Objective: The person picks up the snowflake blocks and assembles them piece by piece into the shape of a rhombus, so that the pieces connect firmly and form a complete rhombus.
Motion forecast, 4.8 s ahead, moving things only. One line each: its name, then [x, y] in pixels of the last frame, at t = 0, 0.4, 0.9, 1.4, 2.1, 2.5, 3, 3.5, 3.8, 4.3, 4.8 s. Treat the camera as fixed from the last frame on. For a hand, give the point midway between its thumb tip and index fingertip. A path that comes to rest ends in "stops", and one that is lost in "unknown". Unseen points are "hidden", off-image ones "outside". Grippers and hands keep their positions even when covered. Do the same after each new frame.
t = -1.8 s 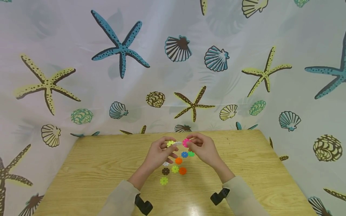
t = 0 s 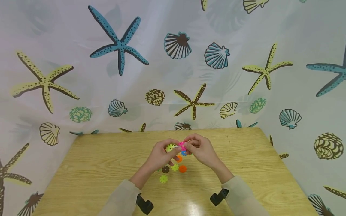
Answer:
green snowflake block: [191, 152] [191, 152] [191, 152] [191, 151] [192, 152] [192, 152] [192, 144] [190, 142] [188, 142] [186, 142] [184, 143]
right hand: [174, 140] [177, 137] [182, 143] [181, 147] [180, 147] [182, 145] [182, 140] [179, 138] [178, 138] [176, 138] [174, 139]

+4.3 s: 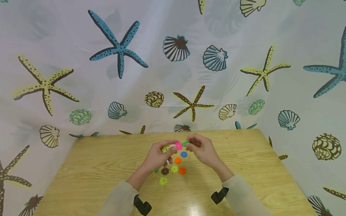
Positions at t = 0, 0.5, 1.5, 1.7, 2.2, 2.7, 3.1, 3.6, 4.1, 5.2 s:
pink snowflake block: [178, 146] [177, 146] [176, 148] [175, 149] [172, 146] stops
green snowflake block: [185, 143] [183, 144] [181, 147] [181, 147] [179, 145] stops
orange snowflake block: [182, 171] [182, 171] [182, 171] [182, 171] [182, 171] [182, 171] [181, 170] [182, 169] [185, 166] [186, 147]
right hand: [176, 140] [174, 141] [172, 144] [172, 144] [173, 154] [173, 161] [171, 163] [172, 163] [176, 158] [177, 141]

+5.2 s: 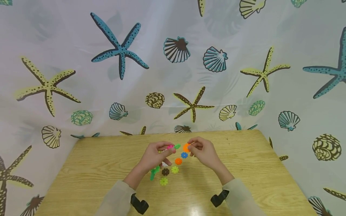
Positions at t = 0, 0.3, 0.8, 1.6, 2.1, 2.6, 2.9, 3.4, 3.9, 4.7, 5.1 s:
chain of snowflake blocks: [160, 152] [161, 153] [162, 154] [162, 155] [161, 166] [164, 172] [163, 173] [161, 169] stops
pink snowflake block: [170, 147] [171, 148] [172, 148] [173, 150] [174, 152] [174, 161] [172, 162] [169, 158] stops
green snowflake block: [177, 146] [178, 148] [179, 149] [180, 149] [179, 150] [178, 155] [176, 155] [172, 151] [170, 151] stops
orange snowflake block: [187, 148] [186, 147] [185, 147] [185, 147] [184, 148] [181, 151] [180, 151] [174, 146] [172, 145] stops
left hand: [166, 144] [166, 145] [167, 145] [169, 146] [169, 147] [171, 147] [170, 147] [165, 139] [164, 139] stops
right hand: [177, 142] [177, 141] [176, 141] [175, 141] [175, 141] [172, 142] [172, 142] [176, 146] [176, 149] [175, 151] [176, 152]

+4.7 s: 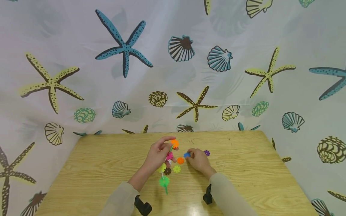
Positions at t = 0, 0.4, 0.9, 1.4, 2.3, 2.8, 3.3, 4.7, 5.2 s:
chain of snowflake blocks: [162, 167] [163, 168] [164, 167] [165, 167] [168, 167] [170, 167] [172, 167] [167, 165] [166, 165]
pink snowflake block: [170, 156] [170, 155] [171, 155] [171, 155] [174, 155] [176, 155] [178, 155] [173, 154] [173, 154]
blue snowflake block: [187, 155] [187, 157] [188, 153] [186, 149] [183, 147] [183, 147] [184, 147] [179, 146] [179, 146]
right hand: [176, 150] [178, 152] [178, 149] [176, 147] [173, 146] [173, 147] [173, 146] [191, 147] [196, 149]

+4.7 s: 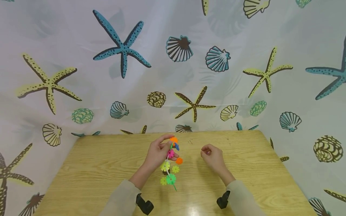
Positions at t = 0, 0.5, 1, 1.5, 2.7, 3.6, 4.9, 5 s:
purple snowflake block: hidden [205, 153] [205, 153] [205, 153] [192, 152] [183, 152] stops
right hand: [189, 147] [194, 149] [193, 148] [193, 148] [181, 146] [174, 146] stops

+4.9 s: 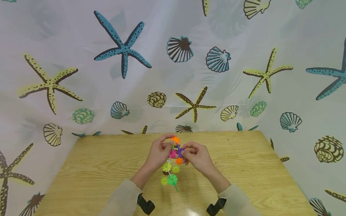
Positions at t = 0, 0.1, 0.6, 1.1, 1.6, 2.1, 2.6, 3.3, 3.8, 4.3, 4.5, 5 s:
chain of snowflake blocks: [167, 167] [168, 167] [166, 168] [164, 167] [162, 166] [161, 167] [162, 166] [162, 166] [160, 166] stops
pink snowflake block: [173, 154] [173, 154] [171, 155] [169, 155] [168, 154] [167, 154] [167, 154] [166, 153] [165, 153] stops
green snowflake block: [174, 146] [174, 147] [172, 148] [169, 147] [168, 147] [167, 147] [167, 146] [167, 146] [166, 146] stops
orange snowflake block: [176, 140] [176, 140] [175, 141] [172, 141] [170, 140] [169, 140] [169, 140] [169, 139] [168, 139] stops
blue snowflake block: [178, 146] [179, 146] [178, 148] [175, 147] [173, 146] [173, 147] [173, 146] [173, 146] [172, 146] stops
purple snowflake block: [181, 152] [181, 151] [181, 152] [179, 152] [177, 150] [176, 151] [176, 150] [176, 150] [175, 150] stops
left hand: [167, 136] [167, 136] [166, 137] [163, 137] [161, 136] [161, 136] [161, 136] [161, 135] stops
right hand: [172, 146] [173, 146] [172, 146] [174, 146] [174, 150] [172, 155] [170, 156] [170, 157] [172, 156] [172, 153] [172, 151] [171, 150]

